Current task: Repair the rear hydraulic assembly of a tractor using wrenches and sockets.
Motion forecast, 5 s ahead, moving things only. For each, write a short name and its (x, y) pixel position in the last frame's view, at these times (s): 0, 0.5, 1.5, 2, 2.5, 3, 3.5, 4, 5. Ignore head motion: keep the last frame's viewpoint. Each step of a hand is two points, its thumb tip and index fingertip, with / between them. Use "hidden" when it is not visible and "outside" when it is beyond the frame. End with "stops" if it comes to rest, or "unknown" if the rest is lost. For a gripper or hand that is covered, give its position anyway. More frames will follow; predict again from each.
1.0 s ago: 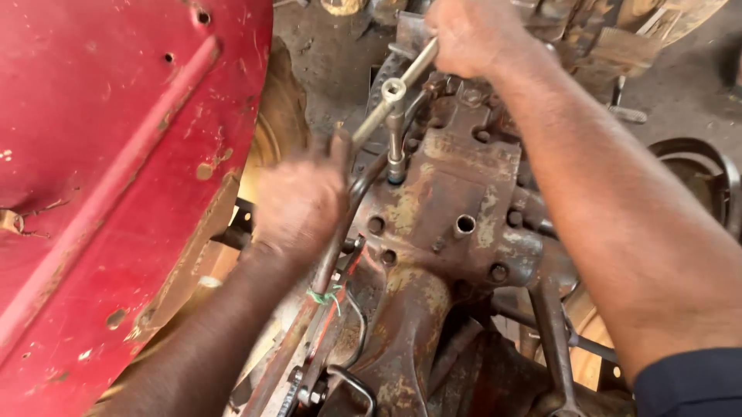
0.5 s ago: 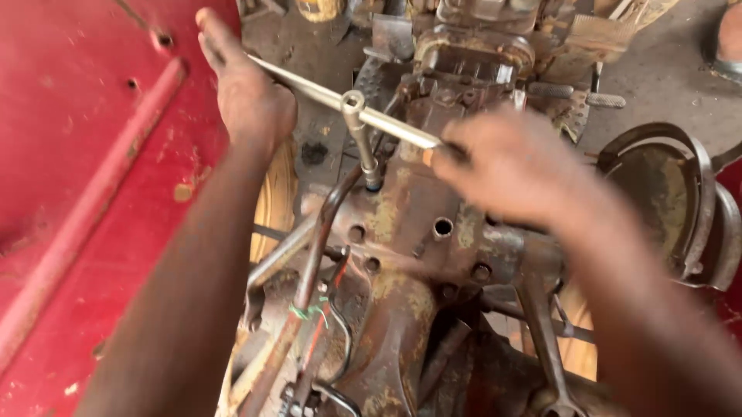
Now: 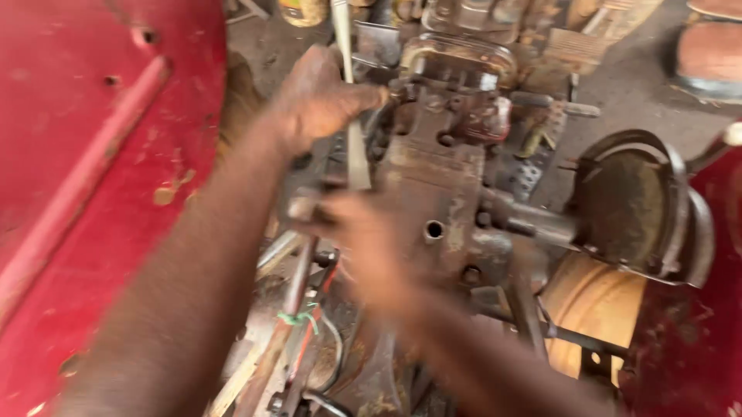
silver T-handle socket wrench: (351, 110) (359, 89) (348, 102) (367, 91) (322, 101) (348, 84) (357, 99) (338, 94) (350, 77)
left hand: (380, 58)/(367, 61) (363, 110)/(353, 63) (248, 104)/(261, 71) (306, 66)/(289, 70) (370, 71)/(345, 69) (343, 155)/(321, 76) (302, 181)/(298, 145) (291, 72)/(289, 55) (350, 106)/(355, 46)
right hand: (311, 205)/(307, 191) (400, 59)/outside (414, 101)/(434, 75) (438, 117)/(420, 130) (314, 164)/(309, 158) (364, 56)/(350, 26) (390, 54)/(401, 38) (427, 169)/(453, 170) unknown

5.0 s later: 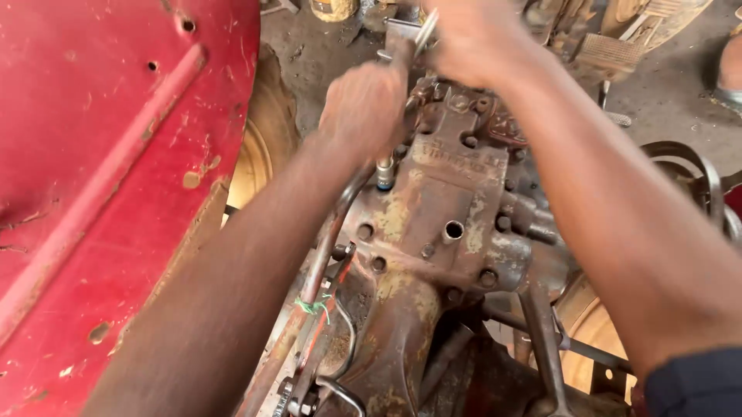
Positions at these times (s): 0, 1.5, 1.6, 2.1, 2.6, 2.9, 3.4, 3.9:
silver T-handle socket wrench: (392, 81) (411, 67) (425, 27) (426, 109) (396, 102) (384, 119) (401, 104) (403, 99)
left hand: (389, 110)/(400, 50) (233, 179)/(205, 123) (201, 205)/(175, 159) (186, 258)/(166, 227) (323, 224)/(305, 184) (402, 152)/(406, 75) (407, 91)/(396, 78) (400, 101)/(391, 96)

